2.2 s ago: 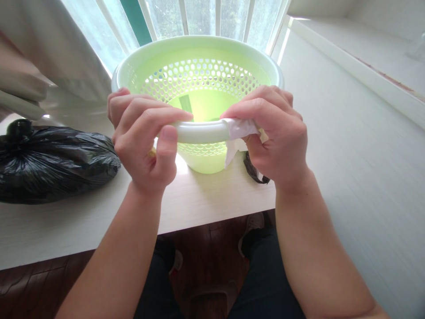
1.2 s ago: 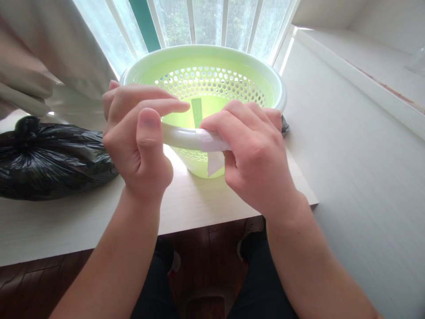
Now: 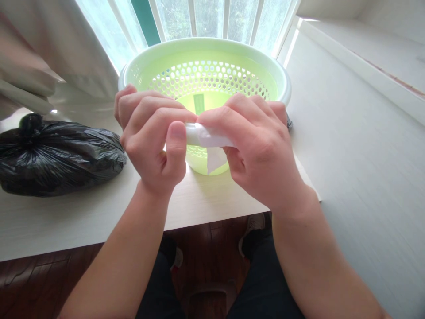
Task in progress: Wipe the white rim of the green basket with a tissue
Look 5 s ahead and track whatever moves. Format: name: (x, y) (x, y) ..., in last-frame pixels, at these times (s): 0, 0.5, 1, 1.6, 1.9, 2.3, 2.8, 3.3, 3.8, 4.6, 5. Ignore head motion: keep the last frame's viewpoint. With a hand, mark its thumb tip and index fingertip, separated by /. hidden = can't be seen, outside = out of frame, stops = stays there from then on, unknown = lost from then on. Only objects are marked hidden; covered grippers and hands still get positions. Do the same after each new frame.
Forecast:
white tissue: (214, 143) (215, 143) (220, 144) (222, 143) (220, 142) (228, 139) (233, 139) (235, 138) stops
left hand: (178, 126)/(196, 128) (204, 134)/(197, 123) (217, 134)/(204, 123) (218, 132)/(203, 125) (208, 130)/(204, 124) (189, 126)/(203, 125) (190, 127)/(203, 126) (185, 123)/(202, 126) (185, 124)/(204, 126) (186, 126)/(203, 125) (187, 128)/(203, 124)
right hand: (229, 129)/(202, 126) (221, 130)/(203, 128) (231, 138)/(199, 129) (226, 144)/(200, 136) (233, 136)/(204, 132) (240, 127)/(211, 128) (245, 126)/(217, 126) (243, 126)/(216, 126) (243, 125)/(217, 127) (249, 123)/(217, 127) (250, 124)/(216, 125)

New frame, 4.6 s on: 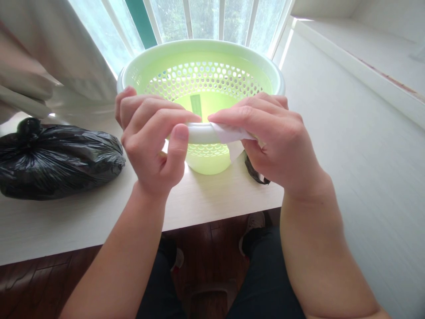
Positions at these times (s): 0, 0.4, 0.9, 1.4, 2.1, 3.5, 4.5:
right hand: (243, 124)/(212, 129) (244, 125)/(211, 127) (247, 128)/(211, 125) (248, 130)/(212, 126) (248, 134)/(212, 127) stops

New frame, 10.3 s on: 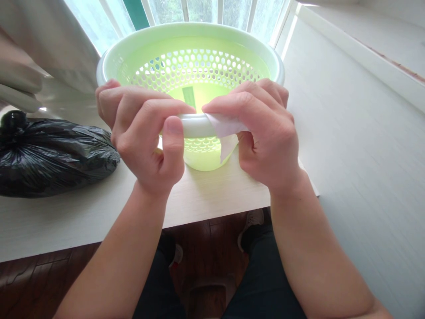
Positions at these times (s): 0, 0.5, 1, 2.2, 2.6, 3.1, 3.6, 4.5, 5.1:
green plastic basket with white rim: (193, 90) (193, 89) (193, 90) (196, 92) (197, 92) (199, 90) (201, 91) (202, 90) (195, 89)
white tissue: (226, 130) (230, 130) (233, 130) (241, 130) (242, 129) (242, 128) (242, 128) (212, 135) (211, 135)
left hand: (172, 125)/(188, 117) (175, 124)/(189, 116) (177, 124)/(191, 118) (167, 124)/(184, 119) (167, 122)/(185, 119) (166, 123)/(185, 118) (166, 123)/(185, 118) (178, 113)/(196, 84) (190, 111)/(210, 100)
right hand: (240, 114)/(204, 117) (241, 117)/(210, 115) (241, 117)/(214, 116) (244, 120)/(225, 116) (240, 121)/(224, 117) (244, 116)/(225, 118) (244, 118)/(225, 119) (228, 126)/(197, 121) (224, 124)/(190, 119)

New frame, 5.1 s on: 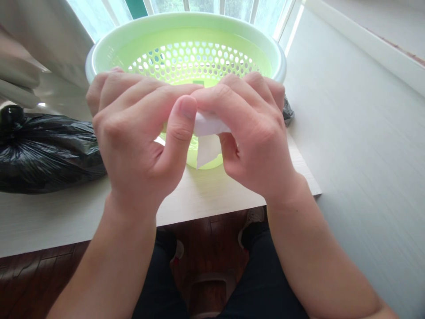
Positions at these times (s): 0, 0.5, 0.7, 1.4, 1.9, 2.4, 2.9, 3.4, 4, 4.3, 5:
white tissue: (210, 131) (213, 131) (214, 131) (216, 130) stops
left hand: (187, 106)/(209, 94) (181, 108)/(200, 76) (183, 109)/(201, 80) (177, 112)/(203, 92) (173, 112)/(201, 95) (168, 113)/(198, 99) (169, 113)/(198, 100) (172, 112)/(200, 105) (174, 111)/(200, 108) (174, 111)/(199, 109) (172, 112)/(198, 112)
right hand: (224, 120)/(188, 114) (223, 120)/(194, 112) (224, 121)/(195, 112) (222, 120)/(198, 115) (225, 118)/(201, 114) (225, 118)/(201, 113) (224, 118)/(202, 110) (230, 117)/(200, 109) (233, 120)/(200, 113) (230, 122)/(201, 116) (229, 124)/(199, 118)

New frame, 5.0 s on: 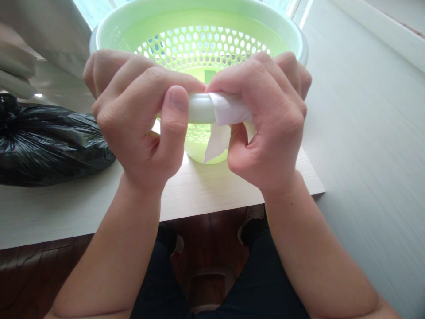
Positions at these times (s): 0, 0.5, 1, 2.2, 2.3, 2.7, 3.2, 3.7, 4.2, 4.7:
white tissue: (227, 117) (227, 117) (226, 116) (227, 117) (228, 118) (231, 118) (236, 119) (237, 118) (241, 118) (245, 118)
left hand: (178, 95)/(205, 99) (177, 95)/(205, 100) (176, 94)/(204, 98) (176, 95)/(199, 104) (175, 94)/(197, 101) (179, 97)/(203, 100) (177, 98)/(203, 102) (173, 99)/(200, 99) (173, 100)/(199, 99) (172, 102)/(198, 98)
right hand: (239, 113)/(207, 105) (239, 112)/(209, 107) (237, 116)/(210, 107) (238, 114)/(210, 104) (240, 115)/(209, 103) (239, 103)/(207, 95) (239, 106)/(214, 98) (240, 105)/(214, 98) (243, 102)/(216, 101) (246, 102)/(222, 102)

